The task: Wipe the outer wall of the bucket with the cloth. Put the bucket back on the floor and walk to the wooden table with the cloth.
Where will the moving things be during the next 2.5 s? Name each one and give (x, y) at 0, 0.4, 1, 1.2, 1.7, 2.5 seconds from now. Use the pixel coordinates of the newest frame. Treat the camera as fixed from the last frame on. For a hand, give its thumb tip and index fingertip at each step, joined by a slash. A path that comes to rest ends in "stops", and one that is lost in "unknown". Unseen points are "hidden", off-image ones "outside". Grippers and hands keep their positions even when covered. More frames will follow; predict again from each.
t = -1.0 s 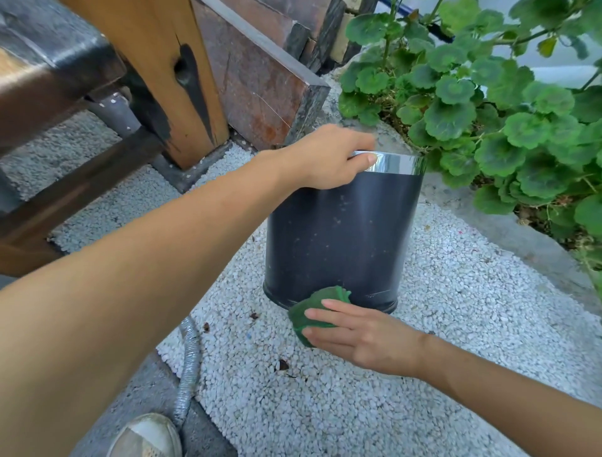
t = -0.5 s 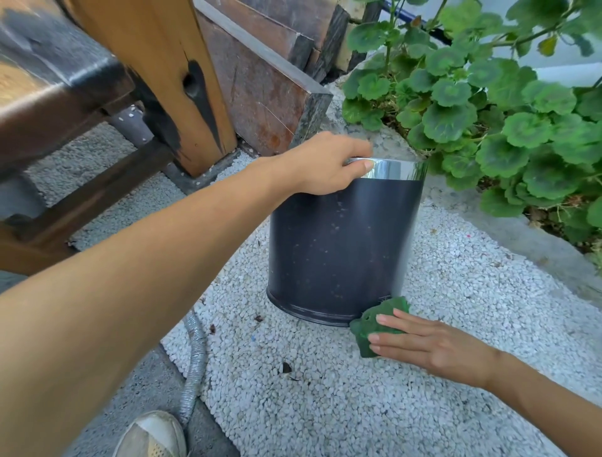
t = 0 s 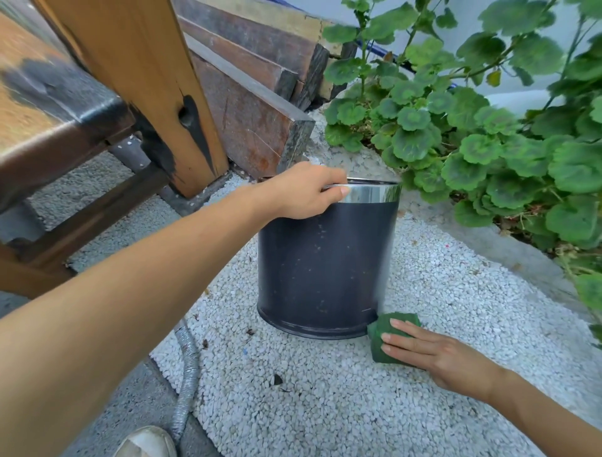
black bucket with chrome rim: (325, 259) (324, 270) (313, 285) stops
green cloth: (390, 336) (462, 318) (497, 181) outside hidden hidden
left hand: (342, 189)/(326, 195) (344, 234)/(329, 240) (384, 281)/(361, 281) unknown
right hand: (438, 367)/(386, 345) (466, 329)/(465, 299) (539, 187)/(498, 176) unknown

